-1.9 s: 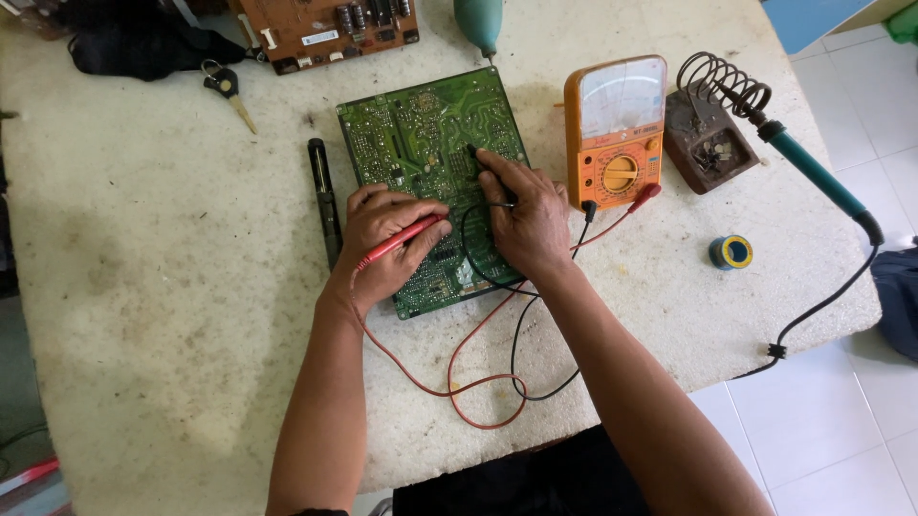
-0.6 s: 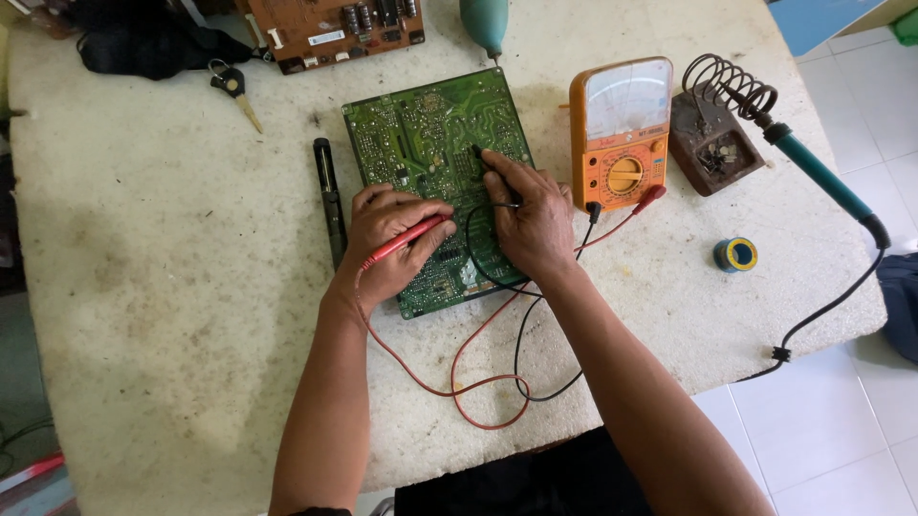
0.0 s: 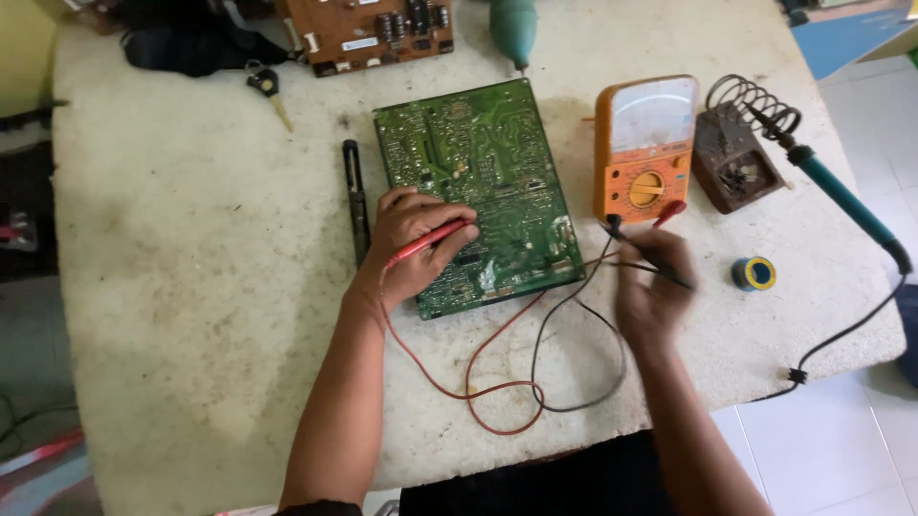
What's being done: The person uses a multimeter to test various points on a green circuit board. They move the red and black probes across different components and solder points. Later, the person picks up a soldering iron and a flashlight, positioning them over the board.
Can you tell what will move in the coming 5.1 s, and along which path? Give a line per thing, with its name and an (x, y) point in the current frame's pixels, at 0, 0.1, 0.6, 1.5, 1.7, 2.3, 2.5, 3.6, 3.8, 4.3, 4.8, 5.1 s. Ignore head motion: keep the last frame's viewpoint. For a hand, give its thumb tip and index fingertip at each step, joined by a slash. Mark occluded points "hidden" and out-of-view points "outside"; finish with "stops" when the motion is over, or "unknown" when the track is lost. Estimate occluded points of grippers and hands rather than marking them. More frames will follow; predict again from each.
black multimeter probe: (658, 265) (709, 291) (701, 286) stops
right hand: (626, 241)/(634, 236) (690, 290)/(697, 281) (687, 281)/(682, 279) stops

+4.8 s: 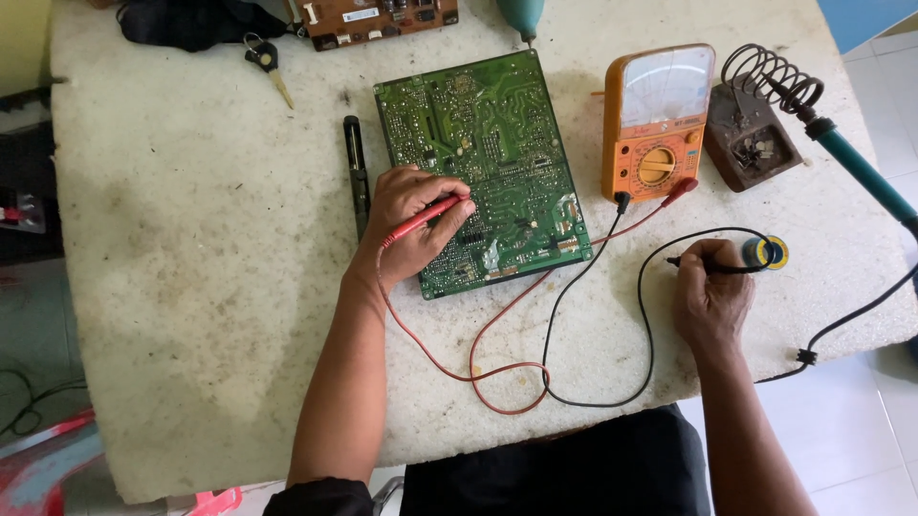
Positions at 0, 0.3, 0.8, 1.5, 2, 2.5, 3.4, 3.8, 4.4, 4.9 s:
black multimeter probe: (711, 267) (711, 267) (711, 266) (739, 281) (568, 175) (542, 156) stops
left hand: (473, 205)/(471, 194) (474, 209)/(468, 203) (477, 217)/(475, 212) stops
right hand: (694, 258)/(689, 259) (698, 259)/(691, 261) (696, 261)/(690, 262) (724, 276)/(721, 275) (547, 170)/(550, 161) (531, 148)/(523, 139) (524, 150)/(518, 142) stops

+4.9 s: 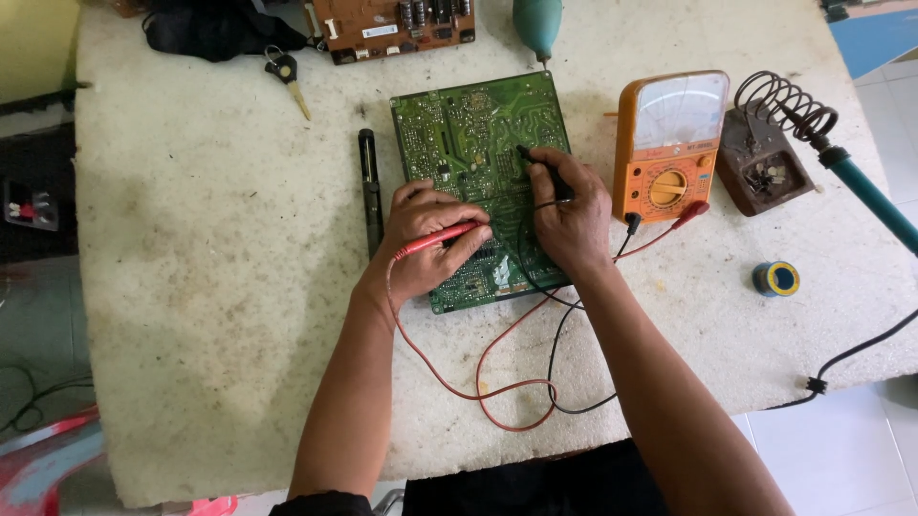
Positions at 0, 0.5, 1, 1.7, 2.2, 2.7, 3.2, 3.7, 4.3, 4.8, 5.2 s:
black multimeter probe: (549, 173) (552, 174) (553, 175) (548, 176) (546, 176) (557, 180) (567, 188) (562, 185) (559, 185) (566, 189) (566, 189)
right hand: (537, 164)/(530, 152) (539, 165)/(532, 156) (540, 168)/(532, 160) (536, 171)/(529, 160) (534, 169)/(528, 159) (538, 176)/(536, 164) (547, 181)/(543, 173) stops

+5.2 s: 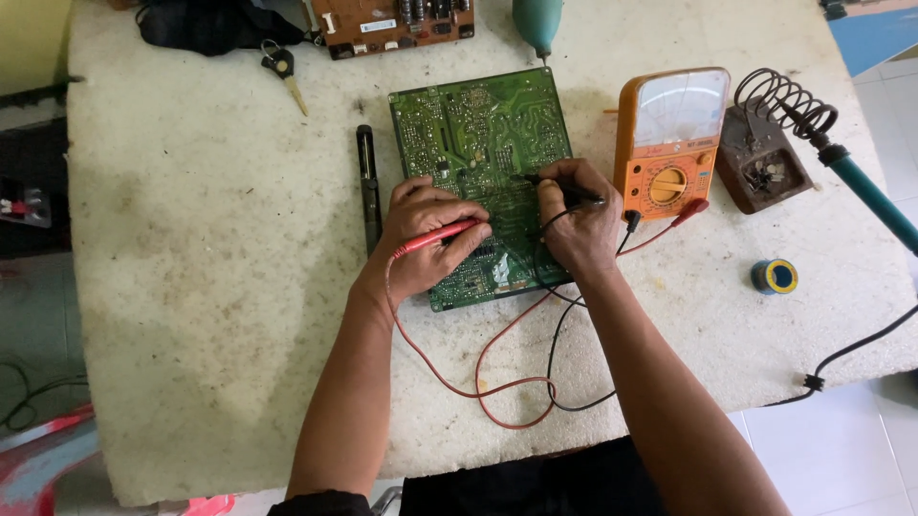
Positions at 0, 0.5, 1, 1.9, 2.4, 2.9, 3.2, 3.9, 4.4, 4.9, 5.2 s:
black multimeter probe: (567, 188) (564, 186) (564, 185) (564, 184) (565, 185) (566, 150) (554, 146) stops
right hand: (547, 180)/(542, 173) (546, 179)/(542, 172) (545, 178)/(540, 173) (547, 178)/(542, 172) (549, 176)/(541, 170) (548, 146)/(544, 137) (534, 139)/(530, 133) stops

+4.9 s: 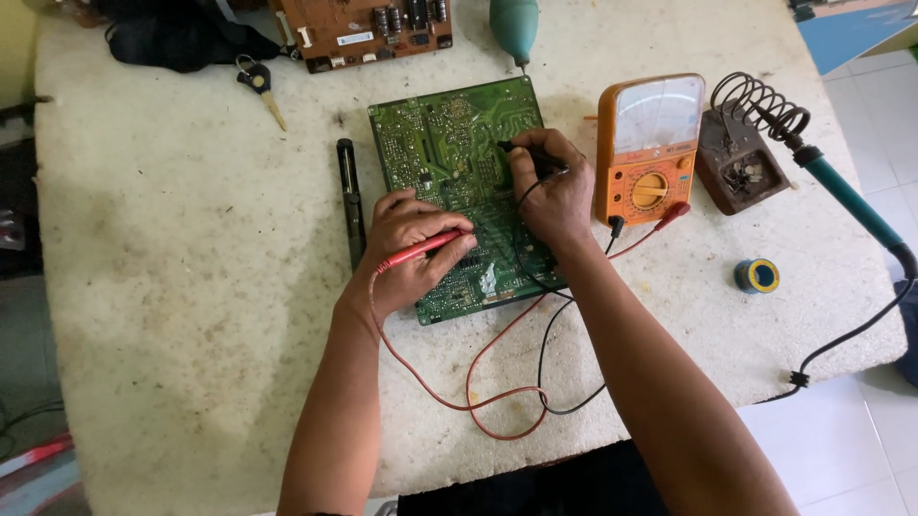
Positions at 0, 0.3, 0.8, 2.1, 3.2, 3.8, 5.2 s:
black multimeter probe: (535, 155) (535, 155) (533, 151) (532, 148) (538, 144) (511, 68) (503, 74)
right hand: (518, 149)/(514, 145) (520, 148)/(516, 144) (518, 141)/(515, 137) (517, 139)/(513, 135) (518, 139)/(517, 126) (497, 78)/(496, 70) (489, 82)/(490, 78)

